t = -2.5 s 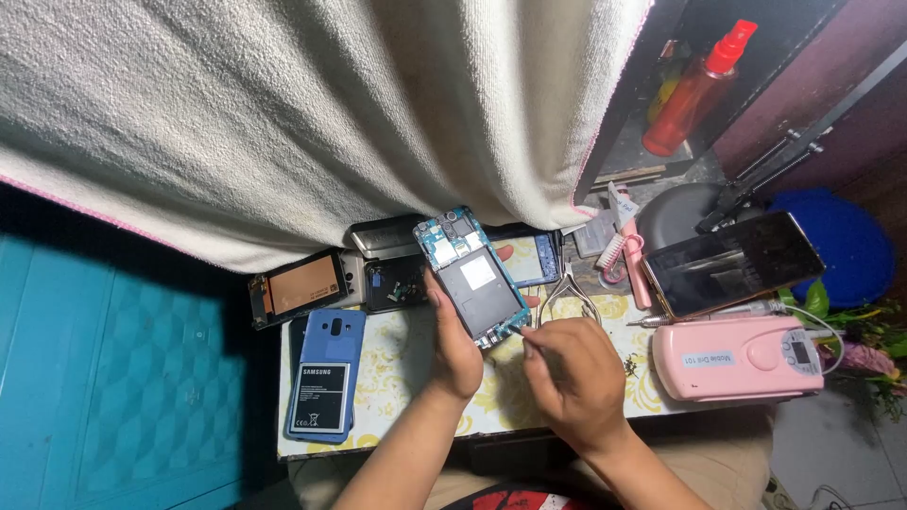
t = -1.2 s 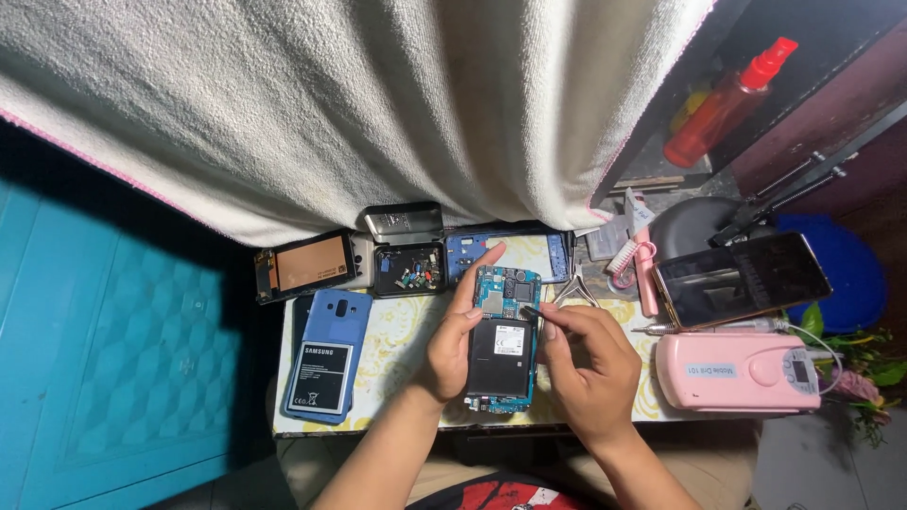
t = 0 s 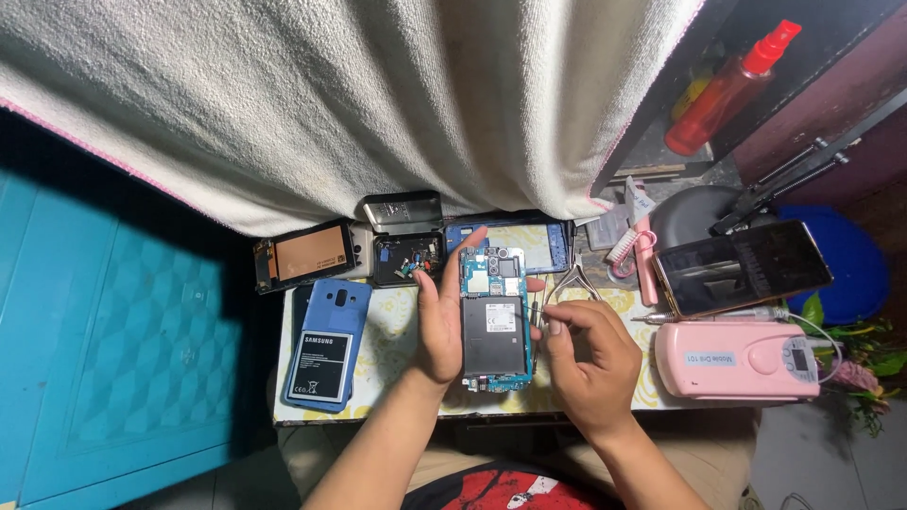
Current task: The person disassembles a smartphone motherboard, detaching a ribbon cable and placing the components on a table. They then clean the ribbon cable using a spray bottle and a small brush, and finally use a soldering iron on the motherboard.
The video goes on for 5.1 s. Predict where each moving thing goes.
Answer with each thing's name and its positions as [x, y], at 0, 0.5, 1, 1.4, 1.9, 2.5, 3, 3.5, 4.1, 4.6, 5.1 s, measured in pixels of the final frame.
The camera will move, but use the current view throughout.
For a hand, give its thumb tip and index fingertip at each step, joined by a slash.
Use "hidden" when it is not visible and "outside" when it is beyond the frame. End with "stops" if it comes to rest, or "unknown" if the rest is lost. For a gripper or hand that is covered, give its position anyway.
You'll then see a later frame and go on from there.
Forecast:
black smartphone chassis: [495, 326] [490, 323] [479, 311] [478, 310] [477, 309] [483, 311] [488, 316] [490, 318] [485, 314] [484, 316] [486, 308]
blue phone motherboard: [493, 272] [484, 269] [467, 259] [464, 258] [461, 257] [466, 256] [471, 255] [474, 257] [469, 257] stops
thin black pry tool: [539, 317] [535, 329] [535, 361] [529, 360] [527, 359] [529, 360] [535, 350] [536, 344] [526, 352] [506, 352] [543, 312]
small camera module: [502, 254] [491, 249] [468, 238] [467, 239] [464, 237] [467, 237] [471, 236] [477, 238] [468, 237] stops
left hand: [417, 273]/[486, 231] [410, 270]/[477, 228] [397, 265]/[463, 225] [400, 264]/[463, 225] [420, 257]/[466, 228] [480, 289]/[469, 228] [509, 289]/[507, 268] [512, 292]/[512, 275] [504, 285]/[515, 279] [505, 285]/[513, 277] [502, 286]/[508, 272]
right hand: [557, 321]/[549, 314] [546, 340]/[550, 337] [548, 380]/[548, 371] [549, 381]/[541, 371] [546, 379]/[538, 372] [543, 383]/[539, 370] [551, 370]/[549, 359] [549, 358]/[545, 350] [550, 374]/[540, 361] [529, 374]/[519, 356] [557, 341]/[539, 318]

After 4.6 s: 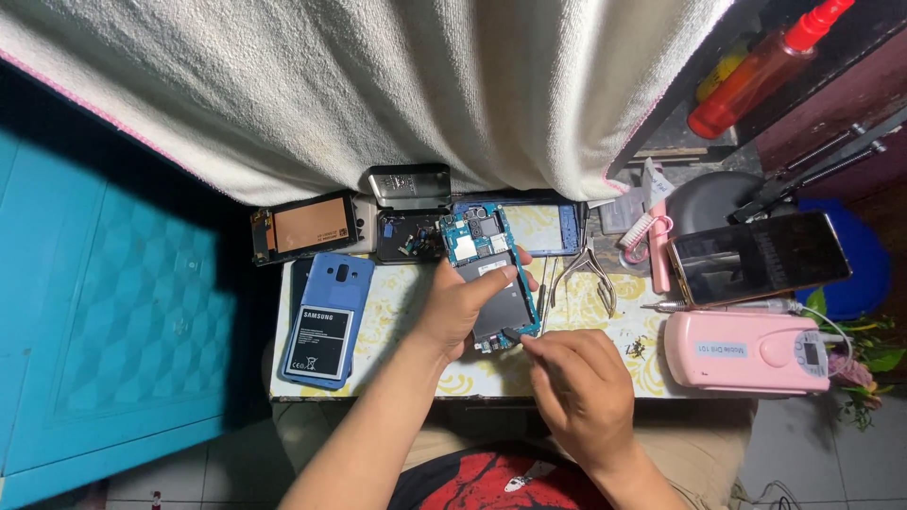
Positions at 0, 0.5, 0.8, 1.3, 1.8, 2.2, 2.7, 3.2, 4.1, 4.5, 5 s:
blue phone motherboard: [476, 234] [474, 232] [477, 230] [481, 233] [478, 233] [468, 232] [464, 232] [464, 231] [483, 237] [486, 239] [493, 240]
thin black pry tool: [514, 336] [554, 296] [550, 299] [545, 304] [552, 300] [528, 330] [519, 334] [506, 343] [528, 312] [542, 312] [542, 316]
small camera module: [478, 214] [474, 212] [477, 210] [480, 213] [477, 212] [469, 211] [463, 211] [463, 210] [485, 216] [491, 218] [496, 219]
left hand: [515, 267]/[524, 258] [513, 267]/[519, 253] [518, 268]/[523, 252] [520, 269]/[529, 251] [508, 253]/[526, 251] [501, 252]/[516, 250] [498, 254]/[513, 247] [496, 250]/[512, 247] [504, 259]/[531, 261] [510, 261]/[536, 265] [494, 252]/[540, 260]
right hand: [538, 360]/[528, 340] [568, 326]/[550, 302] [545, 311]/[549, 317] [552, 316]/[549, 323] [553, 315]/[550, 320] [548, 363]/[526, 343] [540, 375]/[519, 343] [512, 384]/[501, 354] [535, 346]/[533, 326] [544, 345]/[540, 327] [548, 352]/[542, 335]

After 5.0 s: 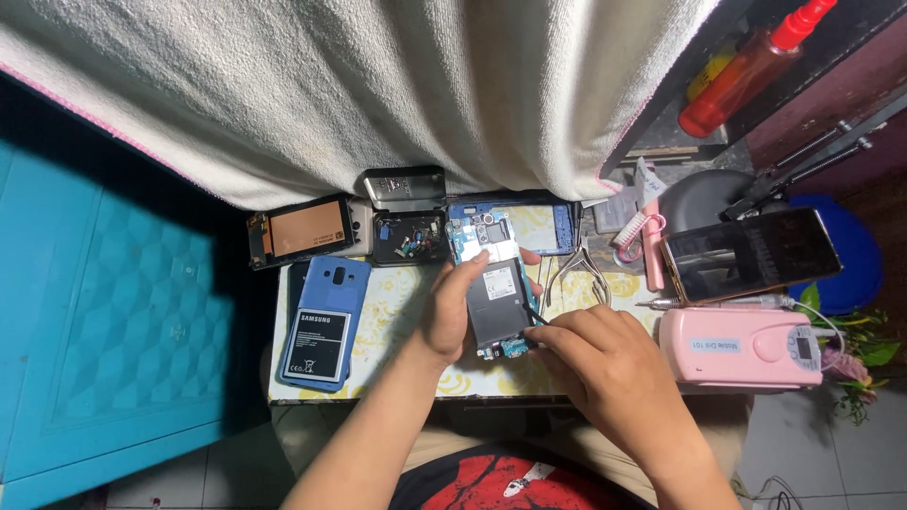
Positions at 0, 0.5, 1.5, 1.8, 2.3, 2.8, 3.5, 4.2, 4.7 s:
black smartphone chassis: [495, 297] [488, 302] [492, 302] [492, 302] [489, 301] [472, 305] [500, 297] [470, 328] [470, 328]
blue phone motherboard: [485, 241] [488, 249] [493, 249] [494, 246] [489, 246] [606, 254] [571, 273] [578, 282] [567, 251]
thin black pry tool: [534, 315] [533, 327] [525, 334] [537, 305] [502, 323] [572, 337] [545, 347] [533, 334] [545, 338]
left hand: [486, 252]/[532, 259] [449, 238]/[504, 211] [460, 241]/[504, 216] [456, 238]/[502, 215] [452, 237]/[499, 213] [484, 269]/[485, 234] [488, 307]/[493, 262] unknown
right hand: [540, 351]/[534, 333] [531, 365]/[533, 346] [513, 366]/[518, 345] [557, 355]/[530, 316] [488, 370]/[493, 336] [558, 376]/[562, 356] [530, 381]/[539, 365] [520, 364]/[530, 352] [532, 388]/[542, 371]

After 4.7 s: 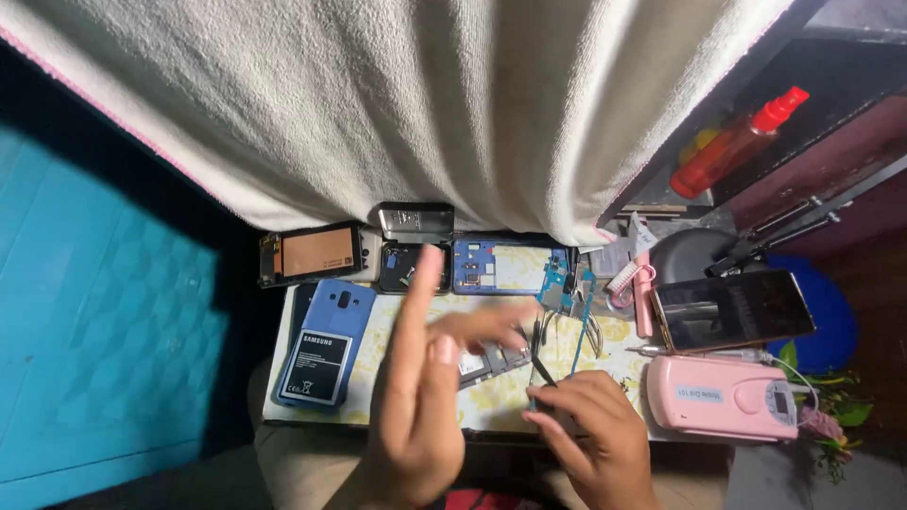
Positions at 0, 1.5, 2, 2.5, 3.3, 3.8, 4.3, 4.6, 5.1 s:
blue phone motherboard: [567, 290] [547, 351] [551, 358] [535, 352] [515, 336] stops
thin black pry tool: [543, 371] [575, 365] [549, 379] [534, 390] [517, 387] stops
left hand: [458, 362]/[444, 272] [538, 356]/[570, 343] [541, 361]/[567, 343] [528, 354]/[559, 349] [505, 343]/[535, 333] [506, 349]/[515, 374] [508, 349]/[523, 367] [507, 351]/[531, 365] [508, 351]/[524, 371]
right hand: [528, 420]/[538, 404] [564, 384]/[561, 381] [552, 383]/[540, 395] [539, 374]/[527, 388] [517, 359]/[506, 377] [518, 360]/[508, 380] [519, 360]/[513, 384] [519, 363]/[509, 380] [520, 364]/[510, 378]

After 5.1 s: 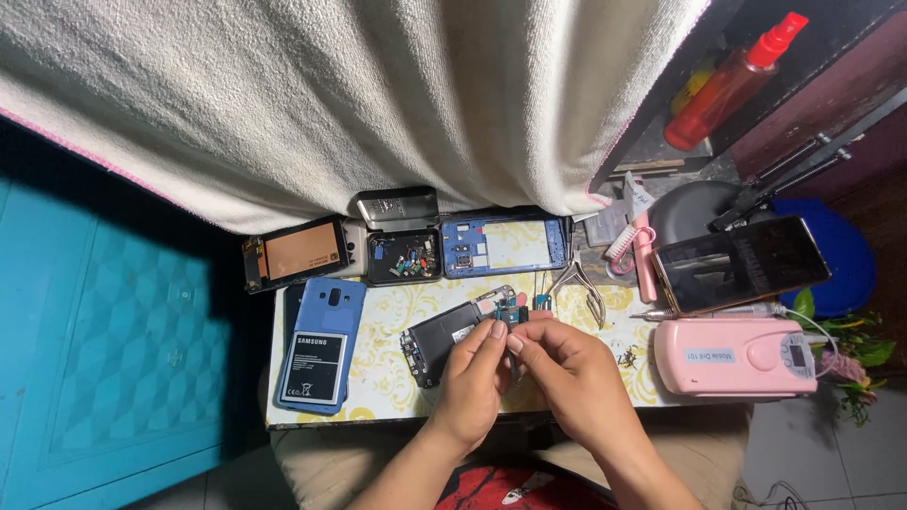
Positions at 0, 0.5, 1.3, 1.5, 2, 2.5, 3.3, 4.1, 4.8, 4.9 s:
blue phone motherboard: [512, 315] [509, 313] [510, 314] [511, 315] [512, 314] [516, 321] [518, 326] [488, 351] [429, 368] [425, 355]
thin black pry tool: [514, 366] [513, 364] [513, 364] [513, 365] [513, 368] [540, 330] [524, 328] [596, 272] hidden hidden
small camera module: hidden hidden hidden hidden hidden hidden hidden [555, 274] [528, 276] [527, 278]
left hand: [502, 326]/[520, 345] [500, 327]/[512, 355] [499, 326]/[509, 358] [500, 327]/[508, 357] [500, 324]/[517, 346] [504, 333]/[529, 319] [519, 337]/[542, 308] [459, 342]/[494, 313] [405, 356]/[439, 332] [401, 347]/[432, 321]
right hand: [514, 338]/[505, 353] [512, 337]/[509, 363] [511, 338]/[508, 362] [513, 339]/[505, 359] [511, 340]/[505, 358] [532, 335]/[541, 322] [543, 328]/[536, 315] [563, 279]/[558, 291] [537, 271]/[532, 280] [538, 273]/[535, 288]

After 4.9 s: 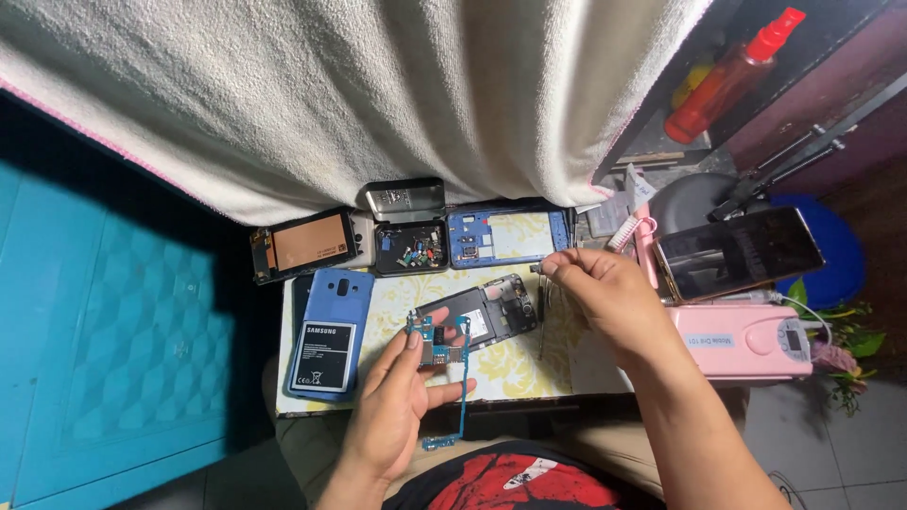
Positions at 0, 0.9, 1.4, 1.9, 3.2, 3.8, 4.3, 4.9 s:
blue phone motherboard: [438, 344] [436, 346] [444, 338] [502, 316] [512, 310] [518, 304] stops
thin black pry tool: hidden hidden [525, 259] hidden [541, 306] stops
small camera module: [537, 268] [482, 226] hidden hidden hidden hidden hidden hidden
left hand: [415, 336]/[444, 311] [429, 350]/[438, 310] [424, 338]/[443, 301] [485, 318]/[485, 276] [478, 306]/[517, 287] [492, 307]/[521, 280] [497, 305]/[537, 282] [492, 305]/[538, 284]
right hand: [548, 263]/[545, 277] [489, 219]/[507, 229] [498, 262]/[518, 292] [531, 342]/[535, 361] [559, 321]/[553, 321] [554, 314]/[555, 325] [554, 314]/[556, 328] [551, 308]/[554, 330]

